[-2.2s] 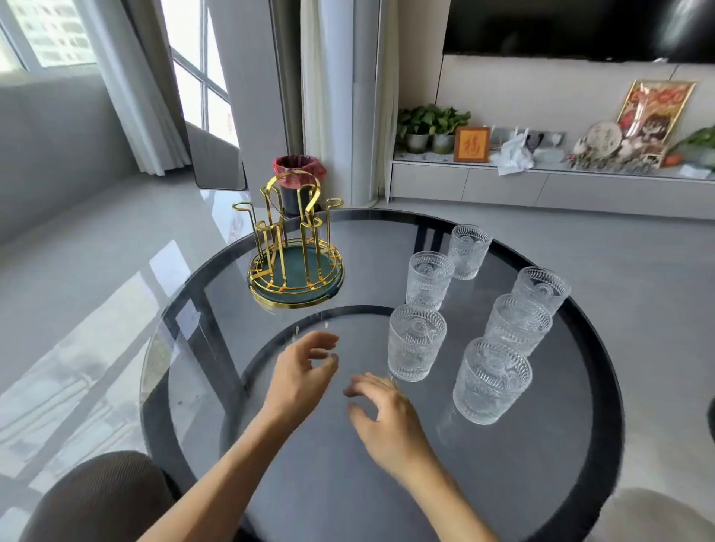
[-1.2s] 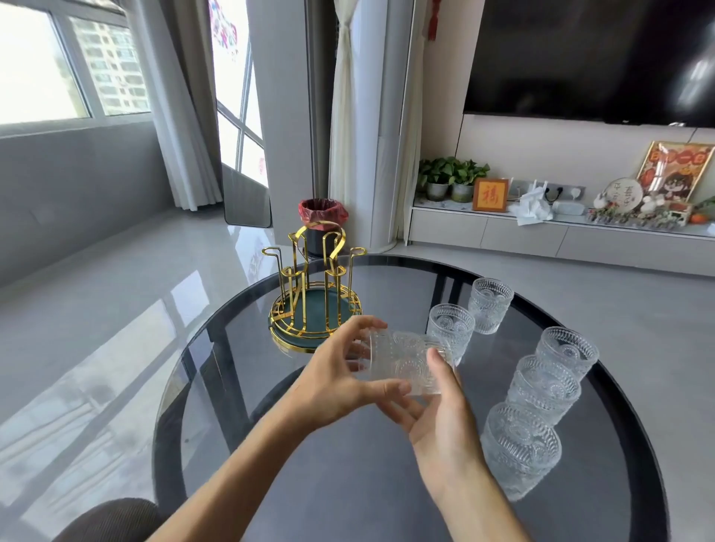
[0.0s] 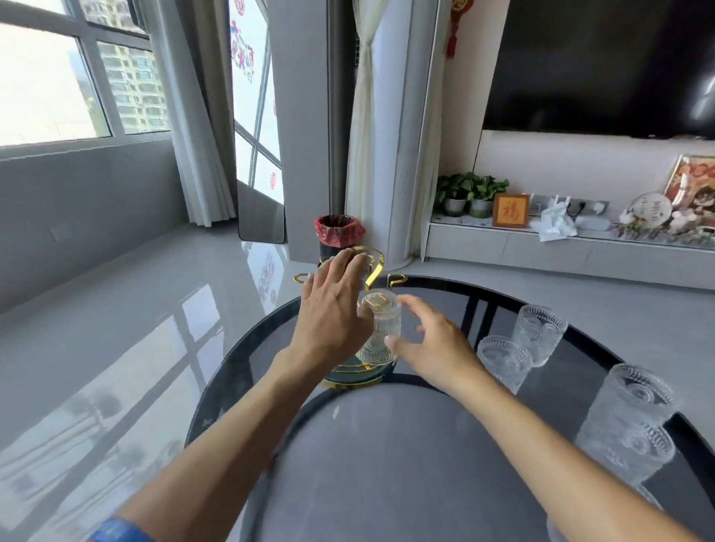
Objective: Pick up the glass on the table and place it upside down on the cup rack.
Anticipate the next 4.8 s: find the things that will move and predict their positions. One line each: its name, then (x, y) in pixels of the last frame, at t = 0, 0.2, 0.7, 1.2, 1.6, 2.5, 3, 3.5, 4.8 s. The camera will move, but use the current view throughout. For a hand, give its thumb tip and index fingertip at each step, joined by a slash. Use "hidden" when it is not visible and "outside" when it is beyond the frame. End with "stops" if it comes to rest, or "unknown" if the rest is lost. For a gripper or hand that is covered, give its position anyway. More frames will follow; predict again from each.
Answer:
clear ribbed glass: outside outside (649, 537) (543, 370) (439, 279) (402, 304) (398, 296) stops
clear ribbed glass: (626, 449) (626, 449) (626, 449) (626, 449) (626, 449) (626, 449) (626, 449) (629, 444) (384, 209)
left hand: (364, 307)/(364, 258) (463, 416)/(457, 349) outside/(597, 435) (536, 361)/(497, 322) (380, 262)/(356, 236) (387, 281)/(360, 242) (520, 408)/(509, 337) (664, 471)/(600, 389) (369, 273)/(348, 242)
right hand: (388, 338)/(395, 299) (494, 377)/(492, 347) (690, 494)/(686, 481) (569, 358)/(526, 357) (453, 255)/(465, 253) (397, 307)/(391, 267) (591, 394)/(575, 362) (682, 460)/(661, 433) (375, 192)/(396, 179)

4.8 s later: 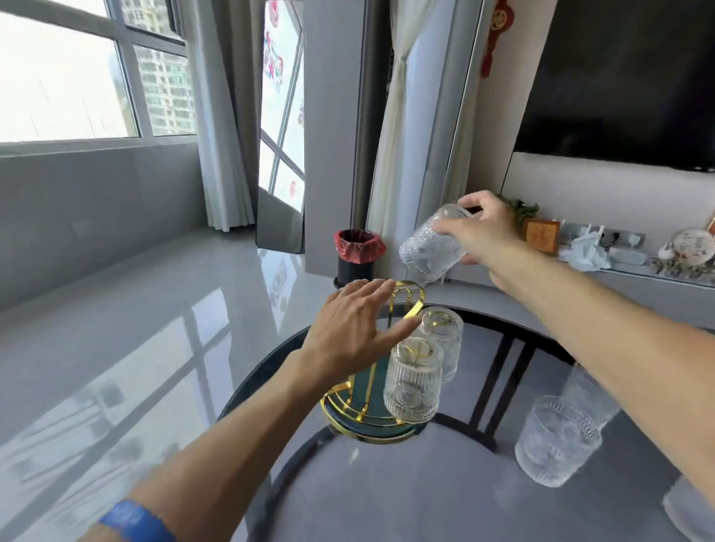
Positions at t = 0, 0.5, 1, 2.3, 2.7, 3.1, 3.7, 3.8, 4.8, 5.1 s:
clear ribbed glass: (436, 242) (405, 299) (398, 309) stops
clear ribbed glass: (555, 440) (555, 440) (555, 440) (592, 476) (512, 391) (423, 234) (354, 293) (357, 298) (359, 306) (359, 306)
left hand: (417, 318)/(390, 276) (417, 324)/(394, 277) (420, 323)/(396, 277) (629, 502)/(575, 404) (520, 398)/(487, 336) (401, 341)/(378, 289) (369, 370)/(360, 313) (368, 369)/(360, 314) (646, 506)/(625, 413) outside
right hand: (428, 222)/(451, 209) (399, 284)/(408, 270) (438, 272)/(435, 288) (628, 520)/(609, 490) (567, 386)/(519, 369) (427, 218)/(454, 195) (344, 294)/(353, 268) (347, 301)/(353, 279) (638, 539)/(629, 525) outside

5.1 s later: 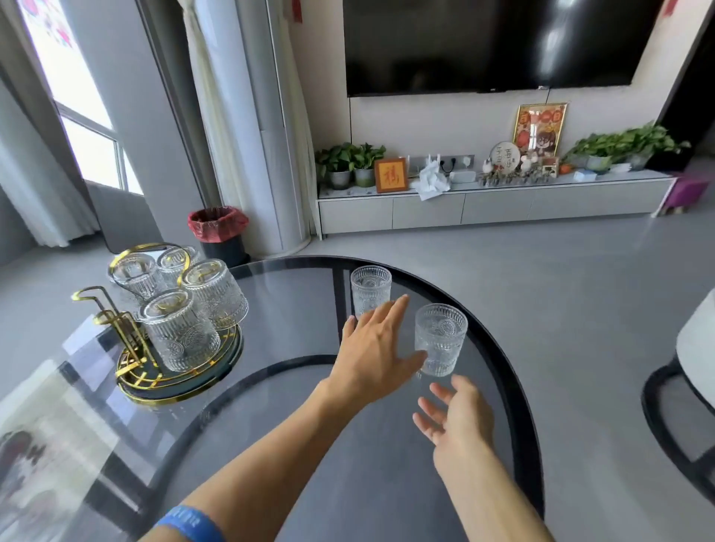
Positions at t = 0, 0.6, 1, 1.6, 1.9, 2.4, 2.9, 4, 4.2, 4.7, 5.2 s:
clear ribbed glass: (439, 339) (414, 341) (254, 352) (10, 262) (62, 287) (90, 317) stops
clear ribbed glass: (371, 289) (371, 289) (371, 289) (371, 289) (371, 289) (371, 289) (371, 289) (374, 304) (377, 319) (209, 360) (75, 292)
left hand: (429, 349)/(407, 291) (429, 343)/(396, 293) (233, 349)/(199, 296) (61, 375)/(10, 356) (79, 372)/(18, 353) (97, 376)/(45, 347) (194, 411)/(157, 350) (391, 300)/(366, 265) (390, 316)/(362, 278) (184, 368)/(143, 312) (71, 412)/(17, 376)
right hand: (450, 378)/(442, 377) (429, 355)/(405, 364) (270, 330)/(255, 340) outside/(1, 217) (15, 290)/(48, 246) (69, 316)/(86, 286) (223, 313)/(236, 289) (397, 333)/(401, 336) (395, 328)/(386, 340) (234, 345)/(223, 355) (38, 278)/(90, 246)

